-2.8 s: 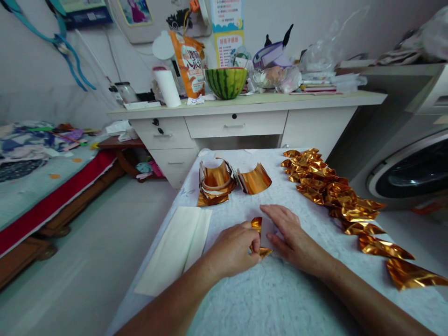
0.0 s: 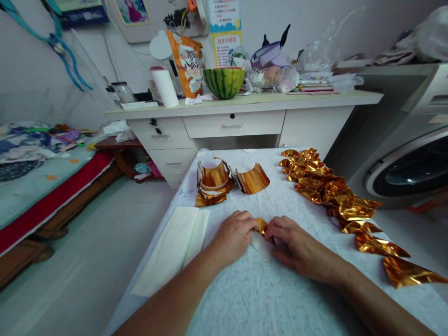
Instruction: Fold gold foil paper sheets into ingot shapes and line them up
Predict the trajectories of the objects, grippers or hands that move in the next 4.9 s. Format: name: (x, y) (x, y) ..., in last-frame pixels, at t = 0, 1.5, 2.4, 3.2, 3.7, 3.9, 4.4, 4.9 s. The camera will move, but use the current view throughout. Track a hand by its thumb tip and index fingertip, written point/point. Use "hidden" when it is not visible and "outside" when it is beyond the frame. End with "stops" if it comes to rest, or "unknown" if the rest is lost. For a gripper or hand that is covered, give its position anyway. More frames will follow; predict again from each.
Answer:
left hand: (251, 231)/(260, 234) (261, 246)/(261, 248) (257, 243)/(259, 246) stops
right hand: (279, 251)/(268, 246) (280, 239)/(270, 242) (272, 244)/(269, 243) (274, 240)/(270, 241) (272, 241)/(269, 241) (276, 238)/(269, 240) (271, 239)/(268, 241) (270, 241)/(268, 241)

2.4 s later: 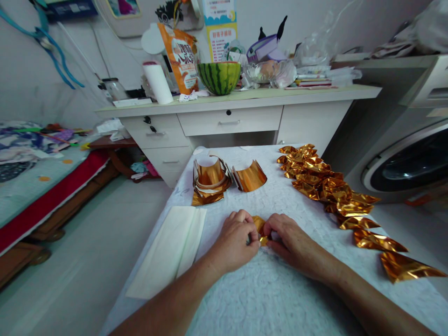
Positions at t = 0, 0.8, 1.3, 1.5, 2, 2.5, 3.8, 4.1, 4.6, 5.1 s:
left hand: (254, 241)/(257, 244) (253, 241)/(256, 246) (257, 241)/(257, 245) (257, 241)/(257, 244) (256, 241)/(257, 244) (255, 240)/(256, 243) (245, 250)/(255, 242) (240, 241)/(254, 235) (241, 231)/(252, 229) (244, 230)/(252, 230)

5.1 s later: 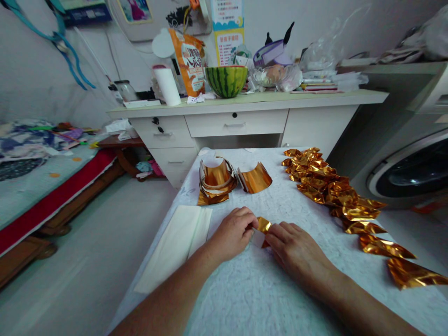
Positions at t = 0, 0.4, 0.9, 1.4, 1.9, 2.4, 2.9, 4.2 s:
left hand: (249, 231)/(258, 232) (255, 229)/(260, 235) (254, 237)/(260, 238) (264, 245)/(275, 249) (264, 247)/(271, 251) (266, 253)/(276, 257) (268, 252)/(270, 255) (243, 239)/(246, 243)
right hand: (272, 245)/(267, 248) (272, 245)/(270, 248) (280, 240)/(274, 246) (276, 240)/(276, 247) (276, 237)/(278, 246) (275, 238)/(274, 244) (276, 237)/(273, 244) (275, 245)/(273, 251)

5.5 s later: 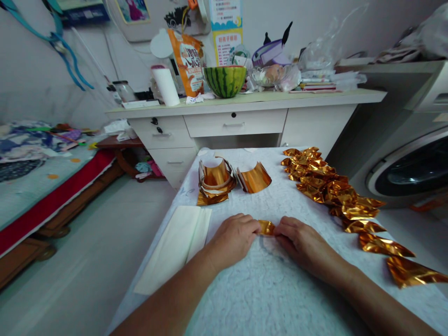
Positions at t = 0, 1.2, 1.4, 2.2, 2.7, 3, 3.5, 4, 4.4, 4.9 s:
left hand: (255, 234)/(257, 238) (256, 232)/(250, 237) (255, 234)/(250, 235) (260, 234)/(257, 237) (261, 231)/(254, 240) (260, 231)/(252, 240) (258, 230)/(257, 236) (253, 231)/(257, 227) (251, 228)/(257, 227) (259, 237)/(261, 231)
right hand: (279, 237)/(272, 242) (278, 231)/(278, 238) (279, 231)/(276, 232) (277, 231)/(276, 232) (277, 228)/(278, 238) (276, 229)/(278, 239) (277, 227)/(278, 239) (277, 229)/(274, 233) (274, 230)/(268, 236) (267, 232)/(267, 234)

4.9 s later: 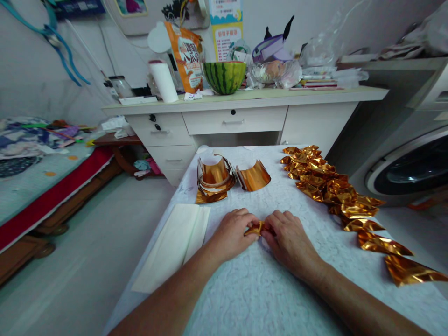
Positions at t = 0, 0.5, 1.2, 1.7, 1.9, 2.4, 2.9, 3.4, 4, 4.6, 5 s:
gold foil paper ingot: (257, 229) (257, 228) (264, 229) (265, 230) (265, 230) (264, 228) (266, 225) (267, 226) (266, 229) (267, 230) (271, 224)
left hand: (257, 235)/(260, 230) (254, 228)/(258, 229) (249, 229)/(258, 229) (249, 228)/(260, 228) (248, 228)/(260, 229) (256, 237)/(259, 231) (255, 223)/(262, 225) (251, 227)/(261, 224) (249, 228)/(259, 229) (249, 218)/(255, 223) (262, 230)/(262, 222)
right hand: (266, 231)/(266, 232) (263, 232)/(266, 232) (277, 229)/(274, 226) (283, 229)/(275, 224) (284, 228)/(277, 224) (276, 231)/(274, 233) (279, 227)/(273, 228) (281, 227)/(277, 228) (278, 232)/(273, 229) (280, 229)/(280, 233) (287, 223)/(285, 223)

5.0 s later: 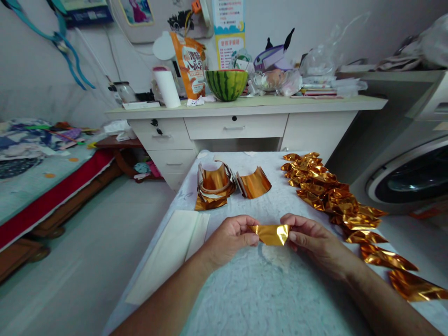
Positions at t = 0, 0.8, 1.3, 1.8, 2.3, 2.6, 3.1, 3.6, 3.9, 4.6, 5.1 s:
gold foil paper ingot: (272, 234) (274, 242) (273, 244) (274, 247) (271, 229) (272, 232) (264, 229) (266, 231) (278, 221) (341, 192) (339, 193)
left hand: (263, 240)/(262, 231) (267, 246)/(262, 242) (267, 247)/(261, 244) (264, 249)/(264, 245) (254, 234)/(262, 235) (263, 245)/(267, 239) (253, 234)/(259, 224) (255, 233)/(263, 226) (264, 239)/(264, 220) (257, 242)/(264, 222) (257, 243)/(264, 224)
right hand: (288, 234)/(286, 233) (290, 247)/(289, 246) (288, 246)/(286, 242) (285, 245)/(286, 244) (285, 228)/(281, 228) (281, 226)/(284, 230) (278, 231)/(276, 231) (278, 231)/(277, 234) (291, 222)/(294, 226) (358, 196)/(353, 198) (353, 196)/(351, 193)

